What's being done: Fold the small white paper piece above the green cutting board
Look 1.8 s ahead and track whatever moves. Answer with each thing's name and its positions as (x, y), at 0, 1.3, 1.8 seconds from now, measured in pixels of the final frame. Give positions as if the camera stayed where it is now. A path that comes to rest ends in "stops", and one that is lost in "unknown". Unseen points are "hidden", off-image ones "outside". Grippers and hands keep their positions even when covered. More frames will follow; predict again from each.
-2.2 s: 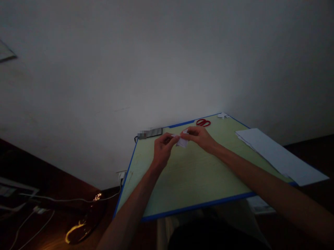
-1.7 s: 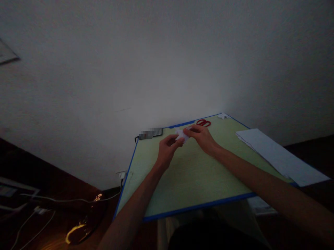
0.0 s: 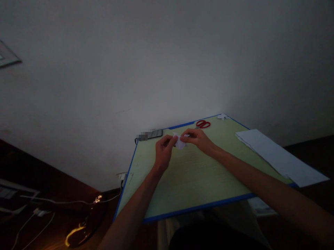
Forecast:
small white paper cutout: (180, 142) (176, 137) (177, 136)

